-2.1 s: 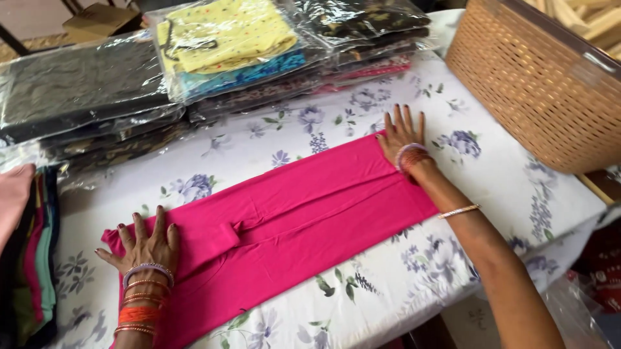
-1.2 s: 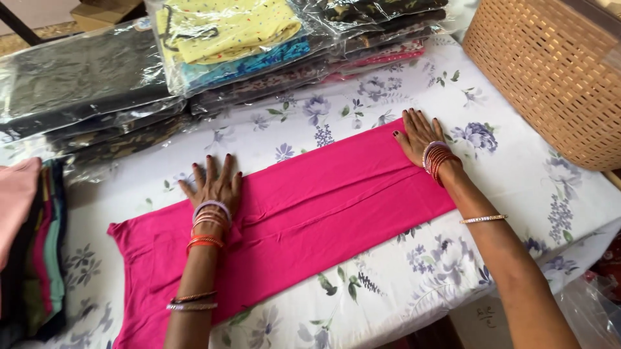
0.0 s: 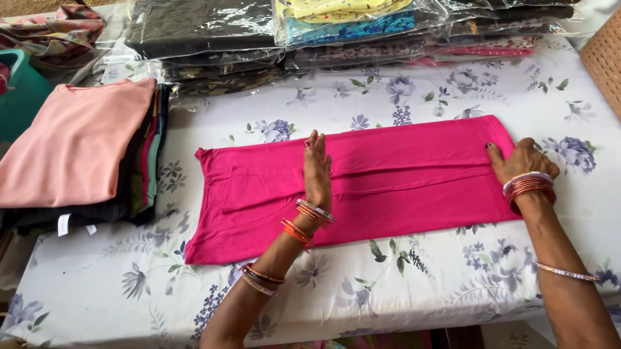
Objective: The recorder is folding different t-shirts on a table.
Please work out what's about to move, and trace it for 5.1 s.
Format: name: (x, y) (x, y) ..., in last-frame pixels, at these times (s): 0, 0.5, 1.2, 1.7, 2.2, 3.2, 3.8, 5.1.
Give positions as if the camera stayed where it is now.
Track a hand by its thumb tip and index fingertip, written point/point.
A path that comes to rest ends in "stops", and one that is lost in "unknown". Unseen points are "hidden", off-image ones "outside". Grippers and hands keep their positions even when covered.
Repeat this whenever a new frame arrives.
pink printed t-shirt: (351, 186) (351, 186) (347, 188) (283, 207) (259, 195) (275, 196) (274, 199) (362, 199)
left hand: (308, 144)/(313, 132) (326, 149)/(326, 134) (327, 153)/(330, 139) (159, 172)/(184, 154) (93, 180)/(116, 157) (363, 251)/(361, 221) (366, 233)/(370, 221) (287, 269)/(299, 252)
right hand: (489, 147)/(525, 151) (490, 148)/(516, 153) (487, 125)/(480, 122) (309, 129)/(308, 121) (223, 163)/(228, 145) (352, 133)/(362, 109) (335, 144)/(341, 122) (462, 248)/(458, 239)

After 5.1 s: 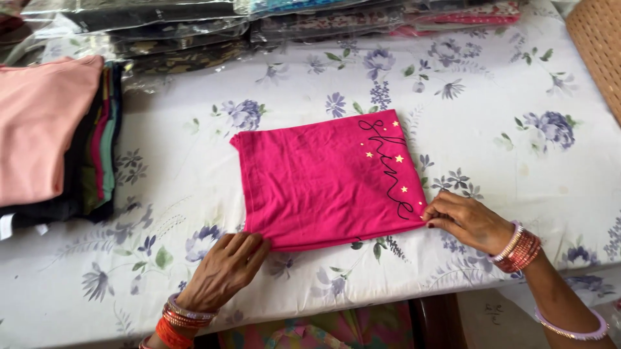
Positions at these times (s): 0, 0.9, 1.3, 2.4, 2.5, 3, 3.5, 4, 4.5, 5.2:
pink printed t-shirt: (328, 182) (325, 186) (325, 186) (329, 184) (329, 184) (329, 181) (324, 43) (325, 165) (322, 183) (332, 181)
left hand: (253, 257)/(265, 240) (335, 227)/(324, 178) (292, 270)/(269, 210) (264, 139)/(254, 129) (264, 138)/(251, 132) (255, 134)/(247, 133) (221, 57)/(200, 46) (253, 227)/(250, 219) (283, 196)/(287, 172) (295, 269)/(294, 228)
right hand: (431, 227)/(428, 219) (350, 224)/(341, 180) (409, 229)/(401, 185) (378, 130)/(393, 110) (376, 129)/(393, 120) (389, 128)/(389, 121) (427, 49)/(433, 31) (426, 193)/(418, 185) (390, 182)/(369, 158) (413, 244)/(406, 203)

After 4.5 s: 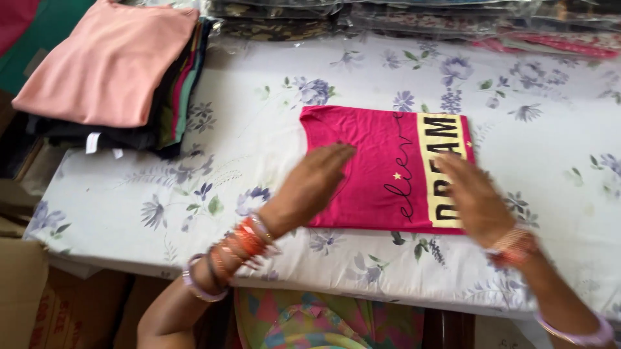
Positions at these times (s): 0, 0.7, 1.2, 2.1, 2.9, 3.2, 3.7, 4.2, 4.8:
left hand: (343, 174)/(354, 152) (337, 246)/(346, 207) (408, 152)/(398, 118) (396, 169)/(381, 124) (368, 176)/(368, 144) (397, 143)/(388, 112) (330, 115)/(316, 89) (391, 203)/(393, 155) (344, 255)/(342, 203)
right hand: (452, 189)/(439, 159) (458, 257)/(463, 215) (406, 151)/(411, 120) (387, 177)/(395, 144) (427, 189)/(437, 154) (401, 144)/(408, 112) (438, 135)/(456, 106) (378, 198)/(385, 161) (464, 229)/(489, 190)

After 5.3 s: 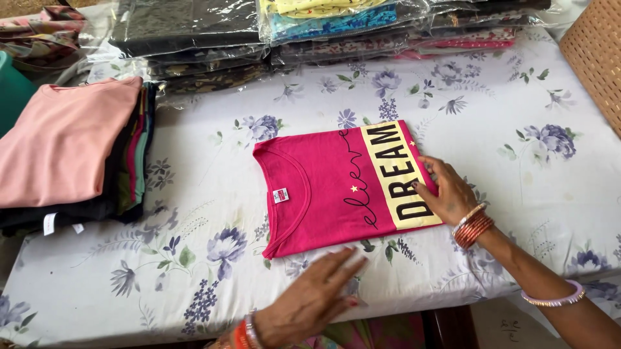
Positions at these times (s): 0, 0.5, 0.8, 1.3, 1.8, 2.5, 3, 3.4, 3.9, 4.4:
pink printed t-shirt: (347, 188) (342, 189) (347, 175) (315, 137) (185, 146) (2, 146) (11, 171) (48, 169) (57, 153) (30, 162)
left hand: (356, 302)/(358, 255) (451, 312)/(452, 255) (415, 250)/(404, 207) (317, 218)/(305, 193) (203, 208)/(195, 193) (138, 192)/(119, 180) (71, 185)/(24, 182) outside outside outside
right hand: (415, 186)/(424, 156) (402, 168)/(398, 141) (407, 149)/(401, 115) (378, 111)/(367, 63) (248, 109)/(224, 74) (44, 52)/outside (80, 85)/(67, 70) (88, 81)/(99, 71) (107, 79)/(113, 75) (111, 87)/(97, 73)

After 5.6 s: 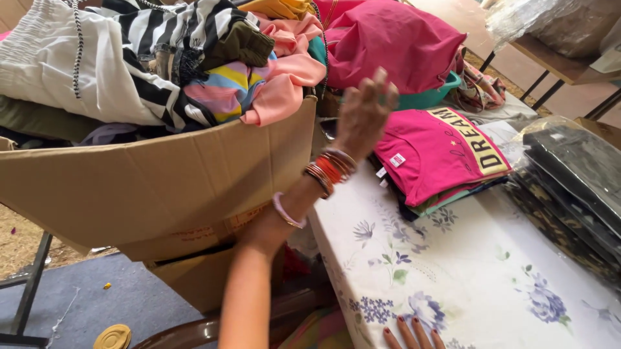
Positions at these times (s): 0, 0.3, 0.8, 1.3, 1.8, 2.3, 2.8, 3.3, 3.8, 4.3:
black and white striped t-shirt: (180, 34) (180, 34) (180, 34) (159, 32) (368, 128) outside outside outside outside outside
left hand: (373, 107)/(387, 84) (314, 77)/(289, 46) (296, 65)/(277, 58) (310, 23)/(300, 32) (555, 112)/(539, 113) outside (588, 282)/(574, 279) (520, 310)/(524, 301) (559, 338)/(554, 307) (586, 312)/(581, 301)
right hand: (388, 347)/(390, 323) outside/(389, 311) outside/(383, 309) outside/(382, 317) outside/(342, 325) outside/(461, 316) outside outside outside outside

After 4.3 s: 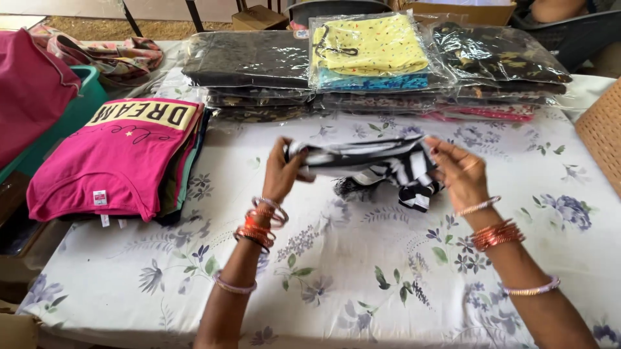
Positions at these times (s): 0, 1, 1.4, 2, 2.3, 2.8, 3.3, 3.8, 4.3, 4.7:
black and white striped t-shirt: (374, 170) (224, 117) (286, 154) (432, 222) (418, 215) (440, 193) (404, 215) (358, 251) (354, 256) (383, 205)
left hand: (304, 148)/(299, 145) outside (268, 106)/(272, 80) (366, 260)/(358, 234) (346, 282)/(342, 262) (324, 180)/(321, 173) (260, 107)/(265, 89) (273, 170)/(278, 163) (271, 175)/(272, 166) (255, 131)/(252, 130)
right hand: (434, 154)/(430, 144) (318, 22)/(315, 18) (377, 56)/(368, 57) (554, 194)/(549, 187) (525, 290)/(532, 275) (557, 220)/(553, 210) (550, 159)/(539, 151) (443, 194)/(439, 178) (432, 220)/(439, 220) (520, 152)/(522, 157)

